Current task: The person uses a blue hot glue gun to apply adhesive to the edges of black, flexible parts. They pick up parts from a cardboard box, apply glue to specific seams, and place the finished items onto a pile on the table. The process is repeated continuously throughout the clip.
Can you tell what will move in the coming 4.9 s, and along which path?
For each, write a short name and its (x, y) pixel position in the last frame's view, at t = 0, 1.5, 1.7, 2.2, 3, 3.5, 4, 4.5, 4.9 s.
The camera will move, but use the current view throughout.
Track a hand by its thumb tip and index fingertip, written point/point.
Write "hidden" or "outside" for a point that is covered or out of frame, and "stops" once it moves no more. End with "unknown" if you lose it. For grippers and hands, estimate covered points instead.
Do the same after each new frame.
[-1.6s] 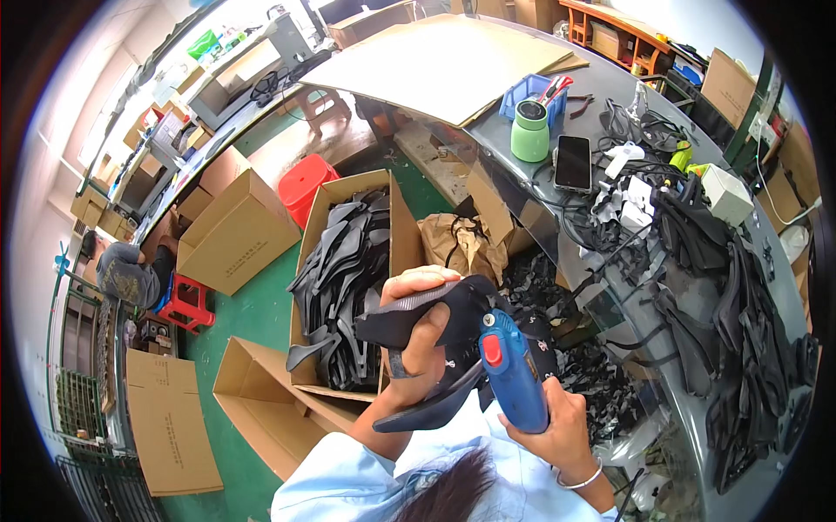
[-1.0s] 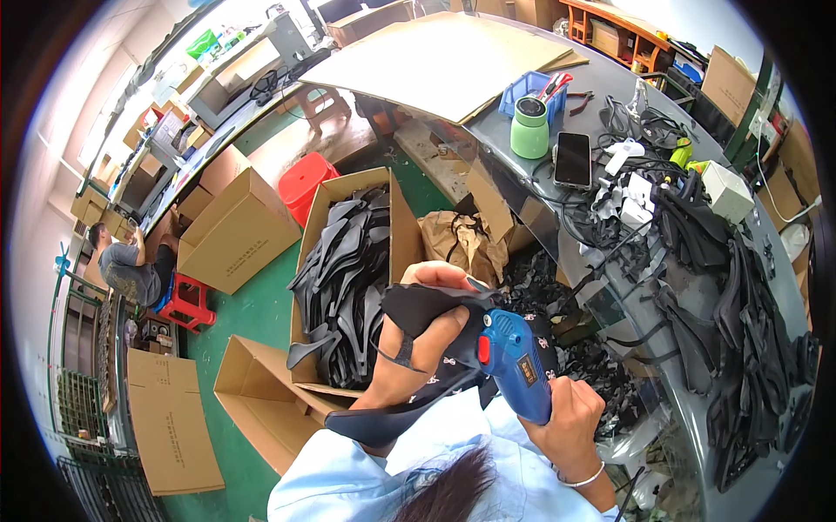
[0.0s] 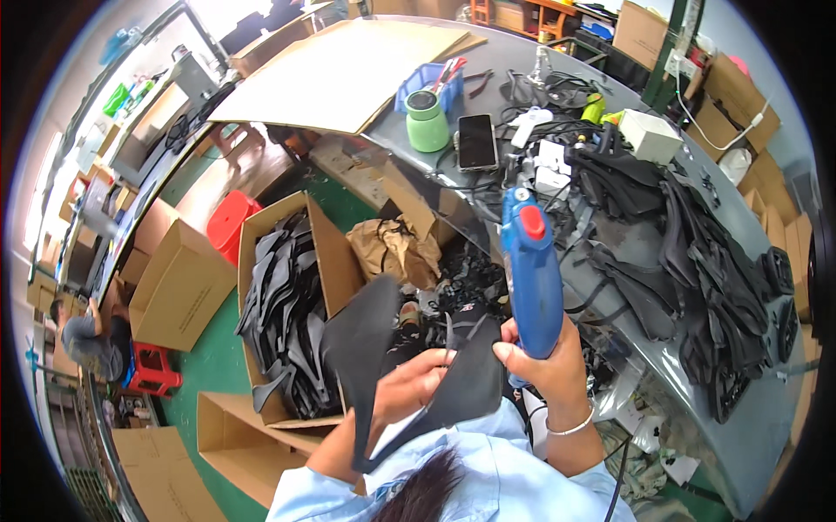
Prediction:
blue electric hand tool: (533, 274) (461, 365) (448, 373) (462, 361) (481, 359) (569, 362) (614, 313) (559, 279) (448, 359)
black forked saddle cover: (411, 365) (315, 311) (327, 313) (275, 472) hidden hidden hidden hidden hidden
black forked saddle cover: (640, 295) (640, 295) (640, 295) (640, 295) (640, 295) (643, 300) (527, 304) (460, 337) (387, 292)
left hand: (438, 385)/(464, 361) (363, 333)/(368, 308) (363, 340)/(358, 323) (274, 470)/(276, 469) (348, 335)/(353, 329) (616, 291)/(625, 262) (491, 348)/(497, 334) (396, 315)/(447, 315) (353, 374)/(373, 300)
right hand: (498, 349)/(512, 311) (478, 400)/(497, 386) (469, 405)/(487, 391) (465, 407)/(491, 390) (484, 398)/(509, 381) (532, 389)/(559, 388) (559, 338)/(592, 331) (521, 336)/(542, 306) (450, 408)/(480, 385)

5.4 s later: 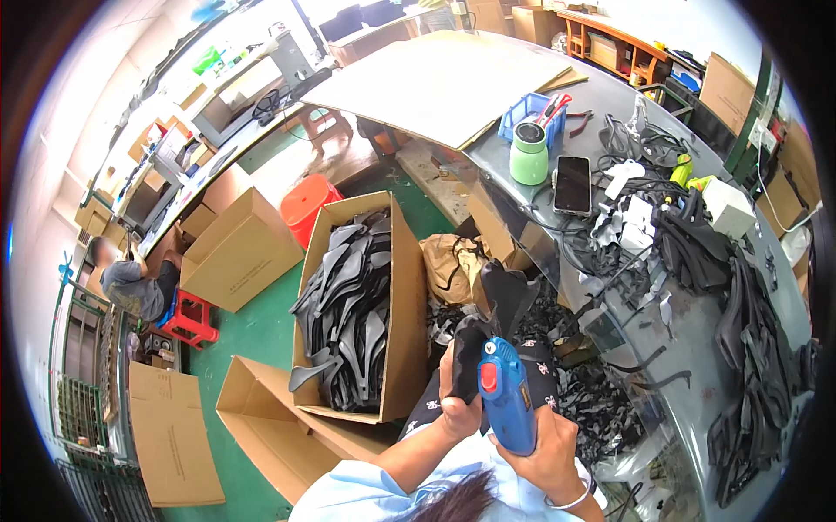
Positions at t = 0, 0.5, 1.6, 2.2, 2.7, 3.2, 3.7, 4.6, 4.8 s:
blue electric hand tool: (507, 395) (570, 355) (507, 397) (513, 397) (520, 394) (517, 397) (516, 398) (509, 409) (511, 412)
black forked saddle cover: (486, 329) (501, 374) (402, 371) (400, 370) (388, 346) (392, 355) (383, 348) (431, 304) (441, 332)
left hand: (437, 407)/(467, 334) (444, 383)/(495, 357) (395, 373)/(425, 307) (419, 363)/(450, 312) (464, 332)/(463, 301) (461, 338)/(455, 315) (473, 350)/(475, 321) (491, 365)/(498, 343) (504, 371)/(508, 352)
right hand: (492, 442)/(530, 426) (526, 409)/(568, 392) (489, 445)/(530, 431) (504, 445)/(536, 429) (517, 440)/(547, 423) (509, 442)/(544, 430) (512, 442)/(546, 431) (506, 453)/(542, 440) (503, 462)/(536, 443)

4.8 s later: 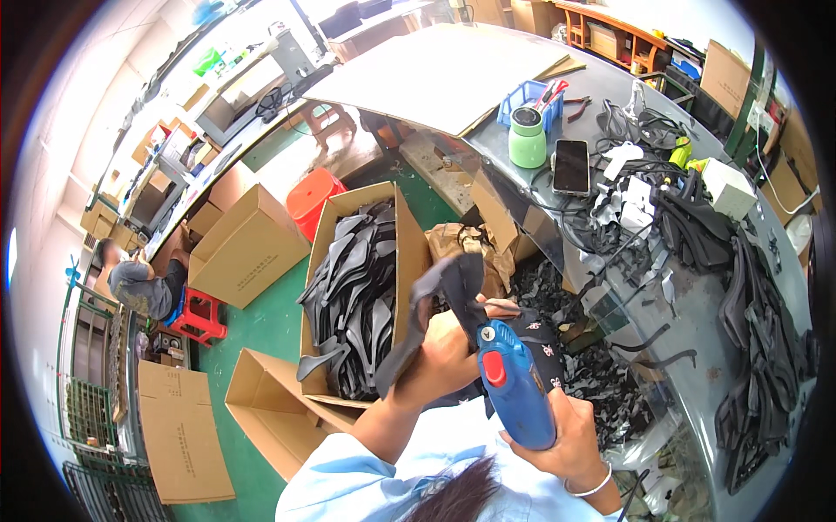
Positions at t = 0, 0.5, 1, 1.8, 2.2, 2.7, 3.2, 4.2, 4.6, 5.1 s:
black forked saddle cover: (441, 303) (448, 329) (438, 326) (405, 370) (384, 357) (358, 319) (368, 335) (425, 339) (438, 345) (430, 344)
left hand: (505, 343)/(508, 324) (517, 356)/(530, 336) (455, 319)/(480, 262) (459, 329)/(458, 301) (470, 337)/(478, 314) (465, 351)/(477, 334) (485, 359)/(506, 334) (440, 322)/(413, 287) (455, 328)/(435, 294) (465, 329)/(461, 287)
right hand: (507, 437)/(539, 417) (505, 443)/(539, 416) (495, 443)/(524, 417) (518, 426)/(548, 414) (531, 425)/(557, 413) (536, 424)/(560, 419) (521, 430)/(546, 423) (508, 429)/(544, 414) (507, 428)/(540, 414) (526, 414)/(551, 405)

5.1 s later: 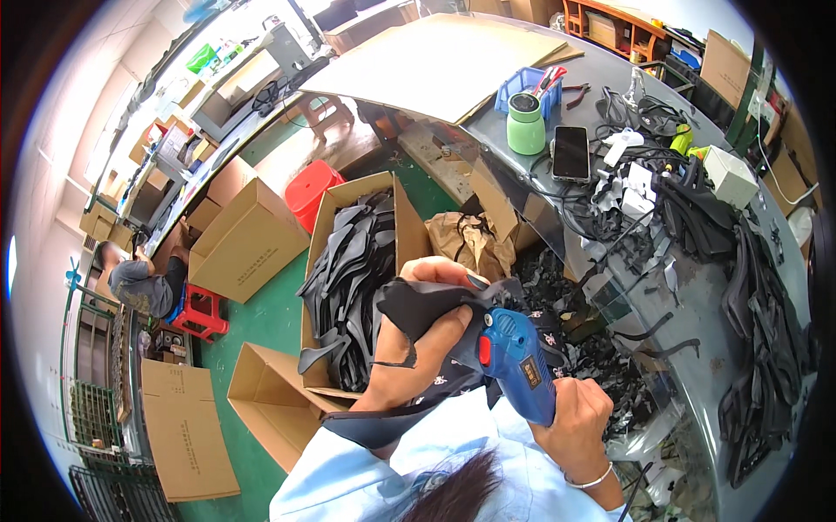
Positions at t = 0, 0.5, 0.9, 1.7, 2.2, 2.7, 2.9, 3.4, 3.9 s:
blue electric hand tool: (517, 365) (510, 373) (508, 379) (610, 295) (529, 356) (540, 360) (536, 366) (514, 373) (520, 367)
black forked saddle cover: (428, 333) (448, 333) (455, 337) (500, 334) (416, 308) (406, 299) (389, 294) (384, 281) (304, 394)
left hand: (465, 317)/(461, 273) (474, 339)/(496, 304) (476, 354)/(500, 330) (498, 345)/(524, 323) (426, 335)/(440, 291) (412, 327)/(433, 293) (400, 312)/(425, 282) (445, 323)/(456, 299) (301, 391)/(305, 390)
right hand: (528, 404)/(554, 396) (516, 415)/(547, 406) (516, 418)/(545, 412) (548, 357)/(583, 337) (511, 406)/(554, 396) (532, 406)/(563, 395) (536, 405)/(564, 397) (531, 404)/(552, 400) (516, 411)/(545, 398)

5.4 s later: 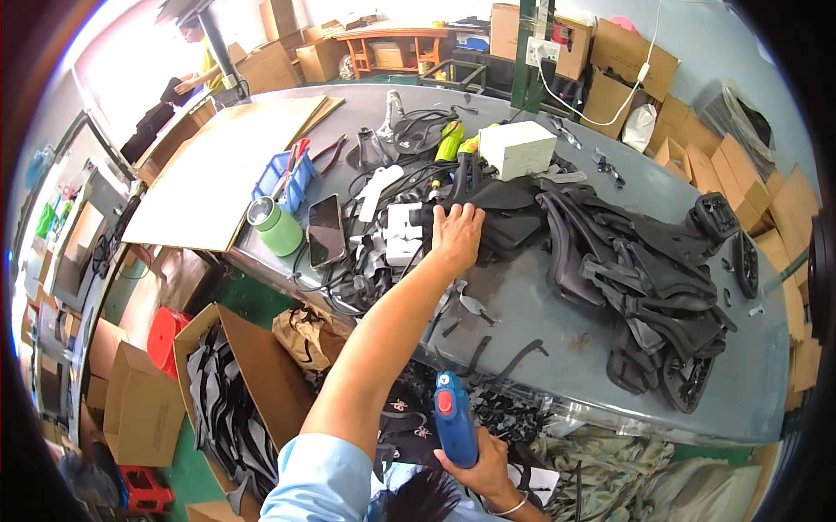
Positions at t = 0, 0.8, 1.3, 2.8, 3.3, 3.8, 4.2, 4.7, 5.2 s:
blue electric hand tool: (455, 419) (466, 350) (350, 449) (386, 373) (346, 409) (348, 443) (350, 464) stops
black forked saddle cover: (502, 215) (341, 445) (186, 447) (244, 507) (178, 512) (150, 514) (141, 508) (133, 511) (156, 511)
left hand: (467, 238)/(478, 218) (344, 424)/(377, 414) (256, 484)/(276, 402) (292, 507)/(301, 482) (256, 477)/(278, 427) (217, 491)/(217, 436) (205, 467)/(224, 430) (222, 460)/(232, 432) (232, 458)/(227, 432)
right hand: (433, 456)/(466, 445) (432, 404)/(454, 373) (359, 491)/(383, 472) (354, 444)/(370, 414) (337, 479)/(354, 444) unknown

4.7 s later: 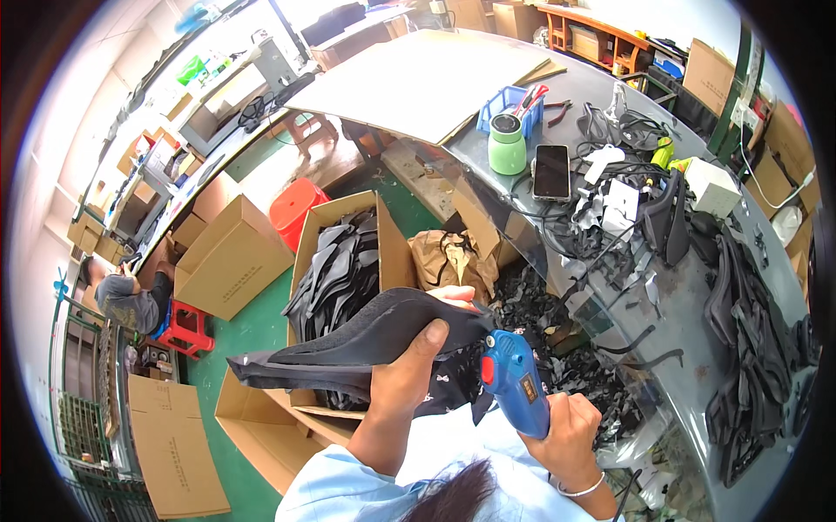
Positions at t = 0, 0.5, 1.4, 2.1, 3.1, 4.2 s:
blue electric hand tool: (515, 382) (513, 384) (510, 388) (508, 399) (511, 387) (512, 397)
black forked saddle cover: (376, 342) (380, 348) (394, 275) (432, 344) (398, 374) (342, 319)
left hand: (438, 323)/(456, 299) (433, 327)/(434, 299) (463, 344)/(482, 320) (501, 372)/(510, 348) (437, 331)/(431, 295) (447, 359)/(458, 339)
right hand: (520, 422)/(546, 414) (518, 426)/(543, 416) (519, 426)/(545, 416) (493, 453)/(528, 429) (498, 439)/(543, 419) (527, 430)/(552, 423)

